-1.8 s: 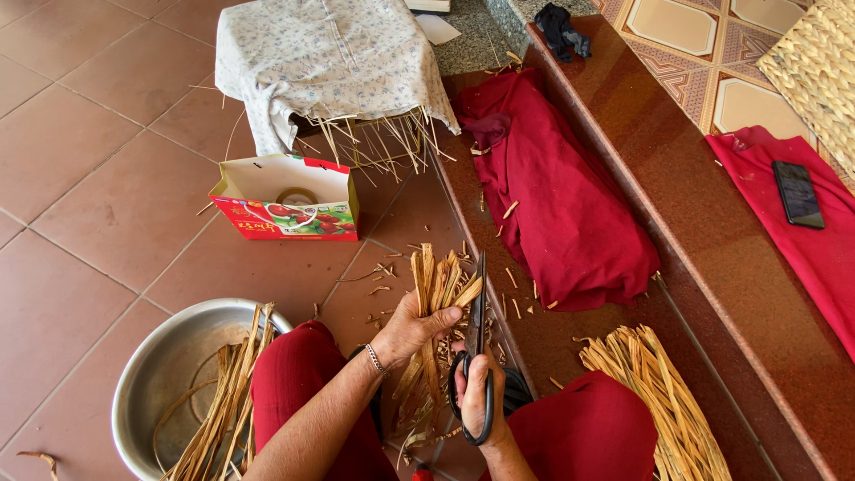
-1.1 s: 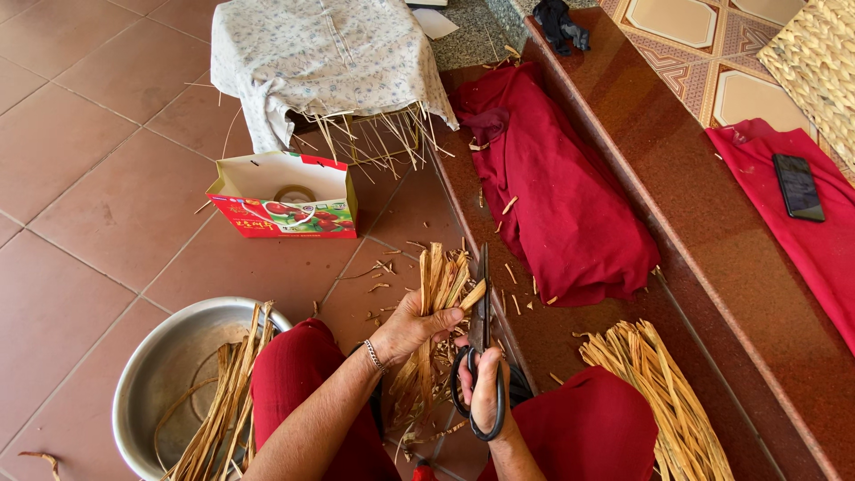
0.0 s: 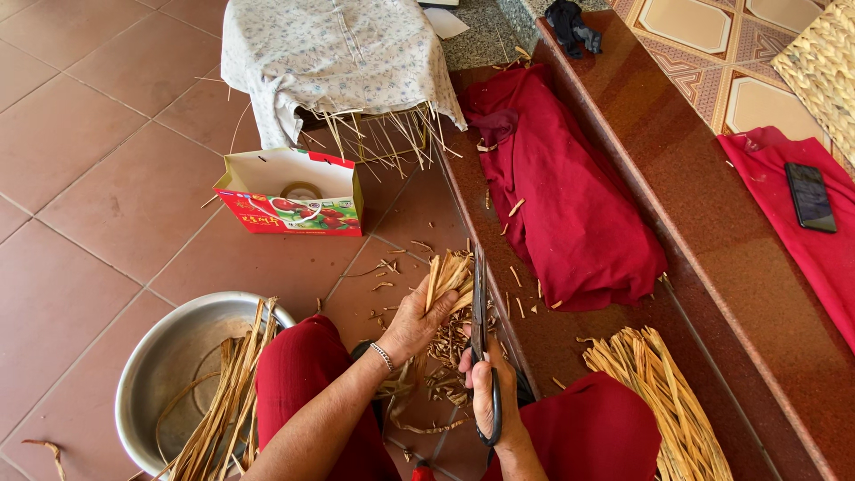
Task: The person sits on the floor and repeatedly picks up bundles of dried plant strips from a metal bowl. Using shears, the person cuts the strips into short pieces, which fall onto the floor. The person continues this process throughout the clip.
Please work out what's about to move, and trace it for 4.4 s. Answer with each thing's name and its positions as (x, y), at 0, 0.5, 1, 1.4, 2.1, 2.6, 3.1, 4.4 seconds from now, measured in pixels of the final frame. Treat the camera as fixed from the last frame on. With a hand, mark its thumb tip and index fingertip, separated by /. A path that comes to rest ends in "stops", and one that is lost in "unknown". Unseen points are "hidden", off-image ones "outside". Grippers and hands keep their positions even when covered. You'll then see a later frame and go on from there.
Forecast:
black-handled metal shears: (480, 345) (481, 345) (509, 341) (473, 350) (483, 349) (482, 349) (491, 352) (514, 350)
small bundle of dried plant strips: (427, 318) (431, 322) (431, 322) (428, 323) (422, 324) (422, 327) (431, 319) (431, 335)
left hand: (455, 293)/(456, 277) (466, 312)/(456, 292) (460, 322)/(452, 297) (455, 312)/(440, 291) (455, 309)/(459, 300) (454, 315)/(459, 306) (462, 311)/(460, 306) (458, 314)/(466, 311)
right hand: (482, 359)/(466, 329) (479, 354)/(471, 331) (512, 352)/(483, 332) (462, 361)/(476, 329) (490, 354)/(468, 336) (490, 362)/(466, 340) (501, 370)/(472, 343) (508, 360)/(495, 336)

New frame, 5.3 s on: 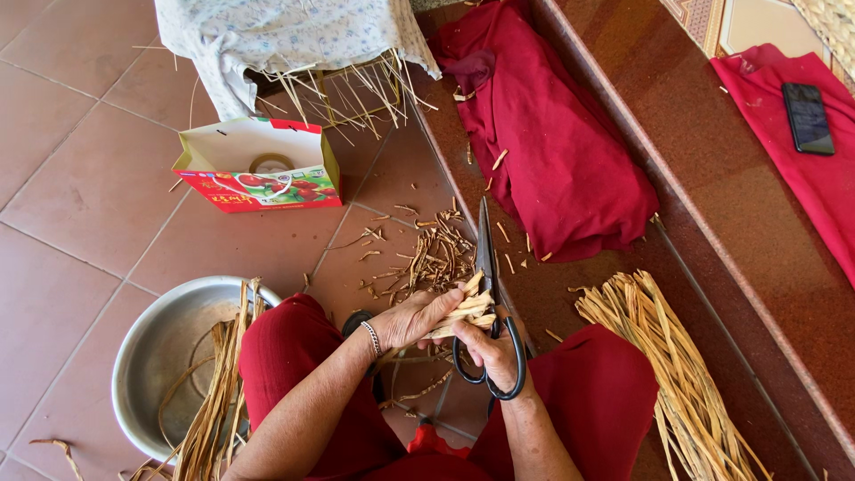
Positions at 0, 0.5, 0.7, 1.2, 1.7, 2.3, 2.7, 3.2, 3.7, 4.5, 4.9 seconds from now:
black-handled metal shears: (489, 297) (494, 296) (518, 288) (542, 323) (483, 382) (455, 371) (448, 370) (474, 362) (494, 327) (480, 328) (474, 327)
small bundle of dried plant strips: (448, 318) (440, 328) (455, 314) (464, 315) (416, 274) (398, 234) (390, 229) (396, 224) (421, 258) (407, 264) (403, 265)
left hand: (451, 292)/(454, 331) (463, 313)/(473, 310) (444, 283)/(455, 286) (441, 281)/(470, 294) (400, 186)/(402, 199) (379, 130)/(383, 141) (378, 126)/(383, 134) (417, 182)/(412, 186) (447, 243)/(444, 246) (430, 256)/(426, 261) (429, 260)/(422, 263)
right hand: (461, 321)/(461, 316) (473, 313)/(468, 318) (497, 302)/(491, 313) (520, 341)/(509, 334) (468, 393)/(478, 370) (447, 386)/(465, 369) (440, 382)/(463, 363) (483, 376)/(466, 357) (516, 347)/(474, 322) (488, 342)/(463, 331) (486, 351)/(457, 323)

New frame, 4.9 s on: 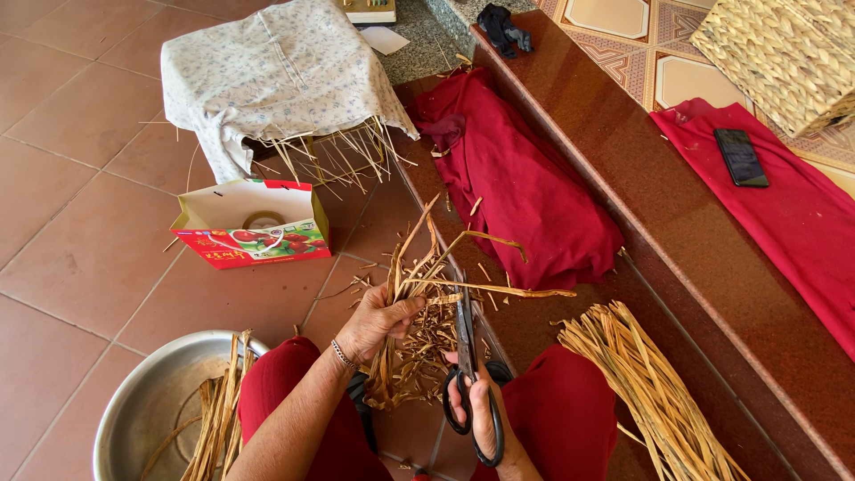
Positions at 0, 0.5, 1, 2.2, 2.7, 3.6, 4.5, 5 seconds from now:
black-handled metal shears: (466, 363) (459, 365) (459, 368) (463, 368) (464, 364) (460, 369) (453, 372) (451, 376)
left hand: (420, 301)/(414, 304) (414, 307)/(411, 307) (415, 312)/(416, 309) (425, 314)/(424, 310) (425, 315)/(425, 310) (430, 319)/(430, 315) (421, 311)/(421, 309) (425, 308)/(425, 310)
right hand: (479, 385)/(450, 361) (469, 387)/(445, 376) (481, 378)/(440, 371) (492, 369)/(441, 369) (497, 368)/(444, 357) (491, 373)/(441, 362) (466, 378)/(437, 372) (461, 381)/(437, 378)

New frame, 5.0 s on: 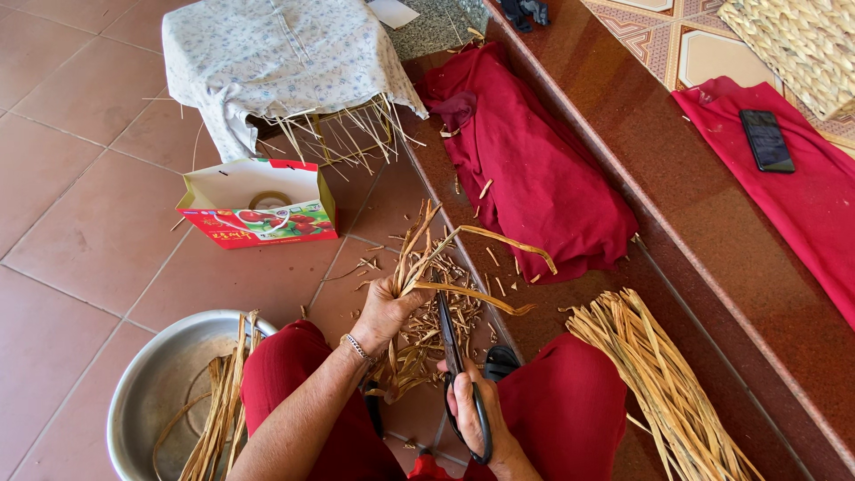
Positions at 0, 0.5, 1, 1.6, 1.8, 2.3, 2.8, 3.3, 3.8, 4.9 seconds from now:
black-handled metal shears: (454, 363) (463, 351) (466, 362) (496, 367) (504, 367) (523, 369) (510, 363) (541, 371) (485, 371) (486, 364)
small bundle of dried plant strips: (401, 302) (401, 306) (373, 292) (361, 294) (362, 295) (363, 299) (376, 320) (377, 320) (396, 319) (392, 324)
left hand: (429, 294)/(429, 295) (433, 303)/(433, 302) (389, 270)/(393, 274) (364, 266)/(367, 281) (372, 269)/(375, 284) (372, 273)/(376, 287) (389, 300)/(387, 318) (393, 300)/(392, 314) (419, 303)/(423, 299) (423, 306)/(419, 300)
right hand: (464, 370)/(440, 365) (486, 356)/(445, 363) (467, 371)/(449, 357) (495, 383)/(471, 358) (508, 378)/(480, 358) (535, 381)/(498, 364) (531, 382)/(491, 361) (562, 389)/(520, 358) (493, 391)/(474, 356) (488, 384)/(479, 351)

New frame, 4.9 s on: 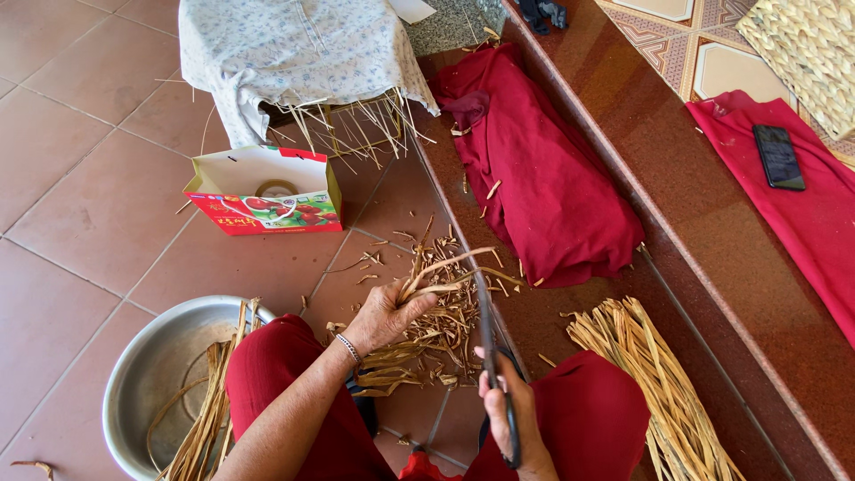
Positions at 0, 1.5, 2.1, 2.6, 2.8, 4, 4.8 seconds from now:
black-handled metal shears: (492, 363) (482, 362) (480, 366) (484, 374) (473, 373) (509, 363) (514, 305)
small bundle of dried plant strips: (398, 318) (400, 327) (402, 331) (396, 318) (395, 319) (382, 306) (373, 301)
left hand: (431, 302)/(426, 296) (431, 306)/(435, 286) (434, 312)/(437, 293) (423, 301)/(419, 295) (422, 306)/(413, 301) (407, 286)/(405, 282) (392, 281)/(394, 288)
right hand: (493, 384)/(484, 350) (481, 376)/(477, 358) (490, 375)/(473, 363) (493, 390)/(470, 365) (477, 386)/(459, 368) (517, 376)/(492, 356) (495, 307)/(524, 286)

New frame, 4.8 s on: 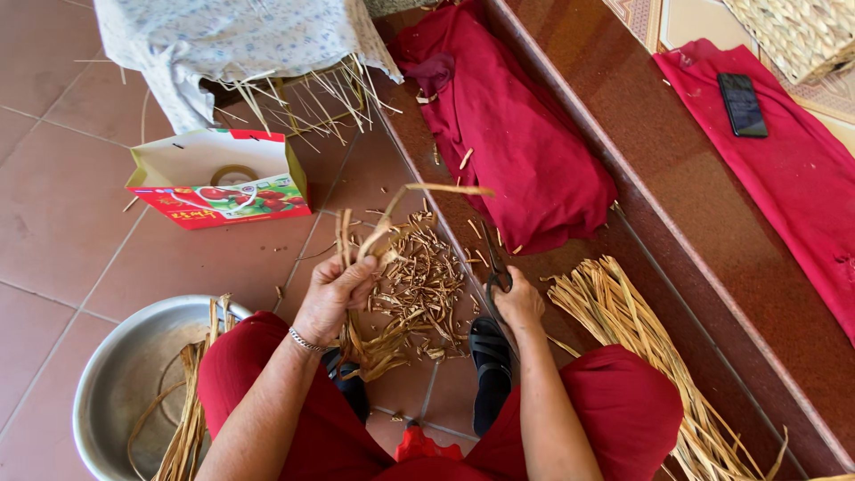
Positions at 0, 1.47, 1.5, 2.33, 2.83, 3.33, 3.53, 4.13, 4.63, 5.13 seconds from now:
small bundle of dried plant strips: (353, 283) (738, 345) (754, 353) (785, 462) hidden hidden hidden hidden hidden hidden
loose bunch of long dried plant strips: (191, 401) (191, 401) (191, 401) (191, 401) (191, 401) (191, 401) (191, 401) (85, 447) (54, 447) (50, 436)
left hand: (370, 260)/(374, 267) (455, 269)/(452, 235) (460, 272)/(458, 239) (501, 291)/(506, 265) (405, 221)/(398, 199) (260, 337)/(258, 332) (229, 368)/(207, 367) (233, 396)/(224, 393) (205, 372)/(198, 380) (206, 363)/(193, 350)
right hand: (477, 276)/(504, 252) (802, 358)/(785, 351) (830, 377)/(810, 370) outside (759, 385)/(741, 384) (584, 237)/(584, 238) (559, 218)/(559, 217) (479, 240)/(476, 239) (468, 244)/(468, 244) (452, 248)/(453, 244)

